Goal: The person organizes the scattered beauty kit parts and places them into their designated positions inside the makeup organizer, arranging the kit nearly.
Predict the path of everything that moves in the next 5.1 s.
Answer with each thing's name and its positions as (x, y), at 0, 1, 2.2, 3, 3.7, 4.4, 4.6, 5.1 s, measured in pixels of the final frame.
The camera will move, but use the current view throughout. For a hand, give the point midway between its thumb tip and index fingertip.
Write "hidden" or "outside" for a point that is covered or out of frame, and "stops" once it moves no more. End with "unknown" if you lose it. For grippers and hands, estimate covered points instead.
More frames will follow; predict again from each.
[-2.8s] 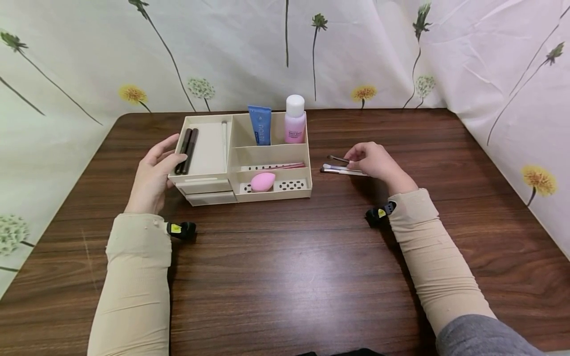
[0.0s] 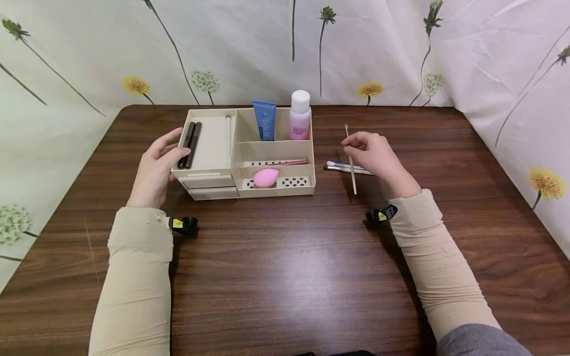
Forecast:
beige makeup brush with metallic ferrule: (351, 161) (344, 154) (325, 153) (311, 154) (283, 151) (256, 145) (251, 144) (237, 138)
right hand: (333, 147) (329, 139) (311, 138) (299, 140) (270, 134) (242, 127) (235, 126) (220, 123)

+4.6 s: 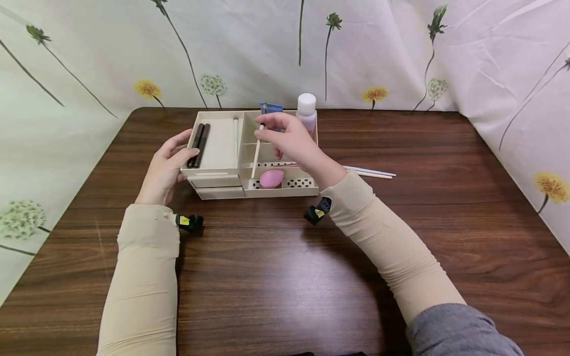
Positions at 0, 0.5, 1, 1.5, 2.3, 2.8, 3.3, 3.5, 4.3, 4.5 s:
beige makeup brush with metallic ferrule: (258, 144) (244, 139) (234, 140) (230, 141) (211, 149) stops
right hand: (243, 127) (229, 124) (216, 124) (214, 123) (215, 124) (221, 122) (237, 124) (248, 127) (296, 133) (308, 133)

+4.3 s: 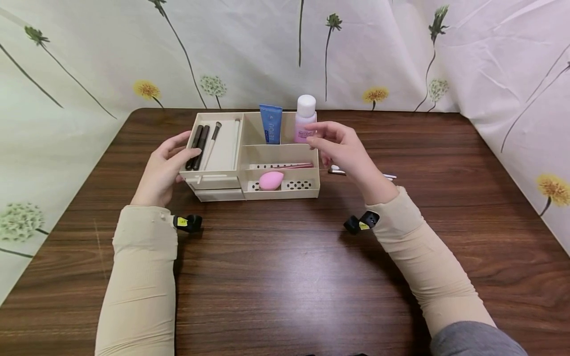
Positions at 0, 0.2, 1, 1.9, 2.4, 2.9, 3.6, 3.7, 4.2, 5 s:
lavender-white makeup brush: (338, 168) (338, 168) (338, 168) (338, 168) (338, 168) (338, 168) (358, 172) (358, 172) (358, 172) (360, 166)
right hand: (296, 135) (308, 135) (344, 128) (345, 147) (345, 154) (344, 160) (342, 170) (342, 170) (342, 172) (344, 167)

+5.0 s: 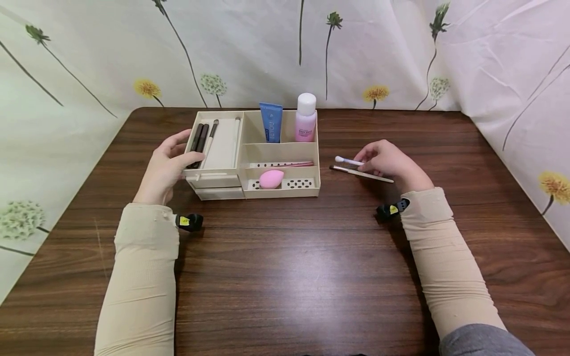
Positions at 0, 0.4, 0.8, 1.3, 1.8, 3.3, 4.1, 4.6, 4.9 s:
lavender-white makeup brush: (360, 164) (361, 159) (360, 160) (354, 158) (350, 158) (323, 151) (298, 143) (281, 137) (270, 136)
right hand: (345, 166) (344, 158) (340, 153) (336, 147) (332, 146) (308, 139) (283, 129) (266, 126) (256, 126)

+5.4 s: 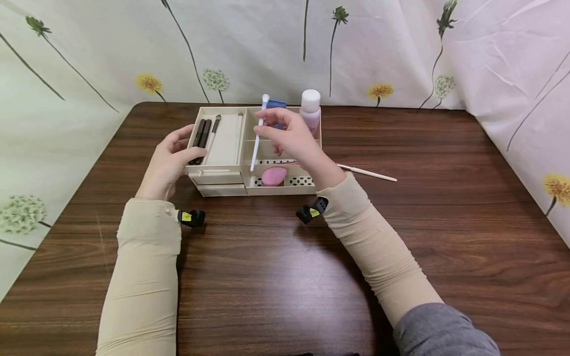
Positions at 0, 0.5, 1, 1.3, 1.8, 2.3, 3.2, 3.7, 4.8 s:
lavender-white makeup brush: (259, 133) (246, 134) (238, 131) (238, 130) (233, 132) (231, 135) (223, 140) stops
right hand: (244, 123) (230, 123) (224, 121) (222, 120) (217, 126) (215, 127) (222, 129) (230, 130) (270, 132)

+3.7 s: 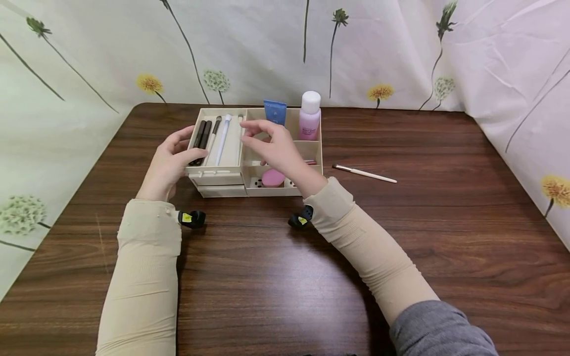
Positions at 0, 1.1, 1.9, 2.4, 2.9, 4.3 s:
right hand: (230, 131) (271, 133) (307, 134) (327, 128) (335, 133) (342, 164)

